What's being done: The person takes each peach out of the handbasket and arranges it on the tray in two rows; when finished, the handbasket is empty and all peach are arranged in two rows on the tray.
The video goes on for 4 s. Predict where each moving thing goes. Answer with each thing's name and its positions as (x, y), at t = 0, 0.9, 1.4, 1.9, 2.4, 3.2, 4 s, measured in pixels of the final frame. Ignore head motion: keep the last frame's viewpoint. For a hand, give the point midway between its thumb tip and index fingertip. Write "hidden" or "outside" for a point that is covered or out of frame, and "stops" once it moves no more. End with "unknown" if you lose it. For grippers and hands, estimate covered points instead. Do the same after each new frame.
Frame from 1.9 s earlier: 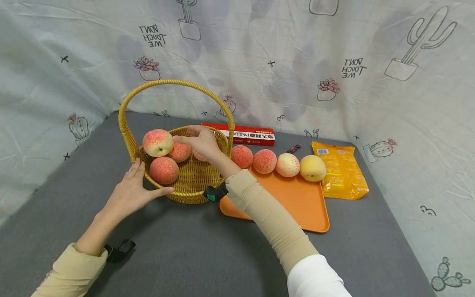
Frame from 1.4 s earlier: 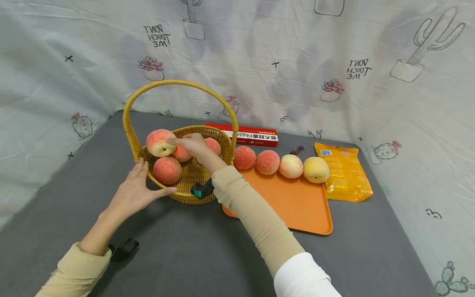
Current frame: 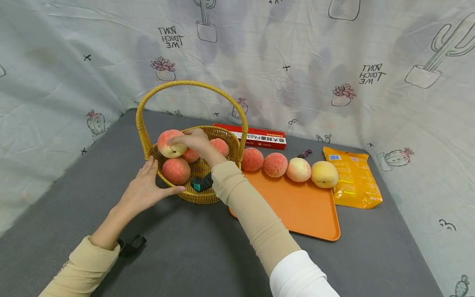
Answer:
pink and cream peach: (172, 144) (177, 149) (191, 143) (218, 149) (244, 156) (260, 169) (253, 181)
right hand: (170, 137) (174, 146) (189, 142) (216, 148) (244, 156) (260, 169) (250, 181)

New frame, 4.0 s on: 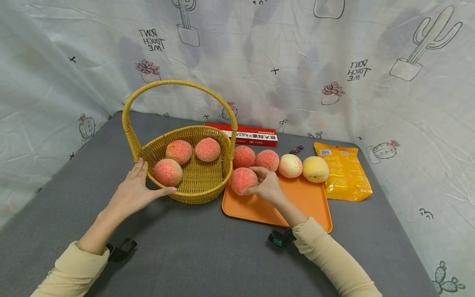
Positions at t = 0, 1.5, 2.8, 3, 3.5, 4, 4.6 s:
right hand: (242, 181) (240, 186) (228, 170) (225, 170) (214, 165) (175, 166) (160, 168)

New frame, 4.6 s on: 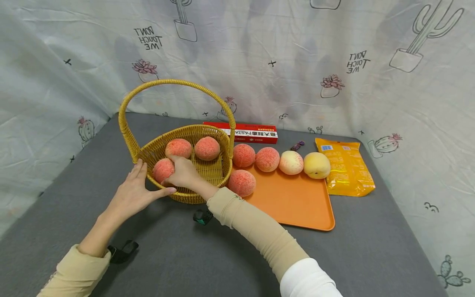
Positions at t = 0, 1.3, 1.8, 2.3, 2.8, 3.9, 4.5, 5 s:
pink peach: (165, 172) (169, 161) (185, 167) (216, 168) (243, 170) (274, 181) (270, 186) (269, 185)
right hand: (159, 168) (166, 157) (186, 163) (218, 164) (246, 167) (274, 180) (269, 187) (269, 187)

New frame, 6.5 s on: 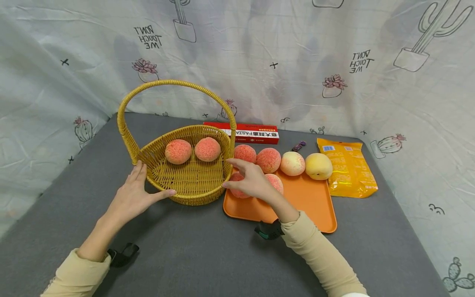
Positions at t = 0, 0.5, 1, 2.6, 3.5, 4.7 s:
pink peach: (208, 149) (208, 149) (208, 149) (204, 154) (194, 153) (226, 174)
right hand: (221, 173) (222, 170) (214, 160) (198, 152) (190, 151) (230, 172)

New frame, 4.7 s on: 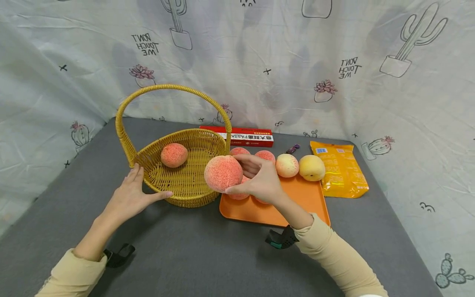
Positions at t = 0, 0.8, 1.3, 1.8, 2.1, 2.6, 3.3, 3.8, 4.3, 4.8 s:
pink peach: (223, 174) (271, 177) (291, 180) (296, 186) (294, 188) stops
right hand: (228, 173) (276, 175) (298, 180) (300, 186) (297, 188) (292, 191) (293, 188) (295, 178) (278, 167) (245, 169)

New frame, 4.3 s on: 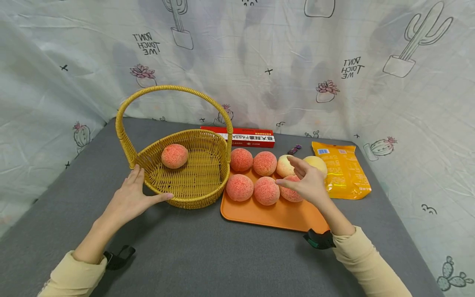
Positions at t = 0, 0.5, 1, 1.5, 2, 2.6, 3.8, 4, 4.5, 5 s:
orange-pink peach: (174, 156) (174, 156) (174, 156) (174, 156) (174, 156) (174, 156) (178, 156) (174, 149) (164, 149) (180, 157)
right hand: (280, 169) (246, 171) (220, 166) (197, 156) (180, 134) (172, 145) (176, 157) (170, 150) (162, 147) (182, 155)

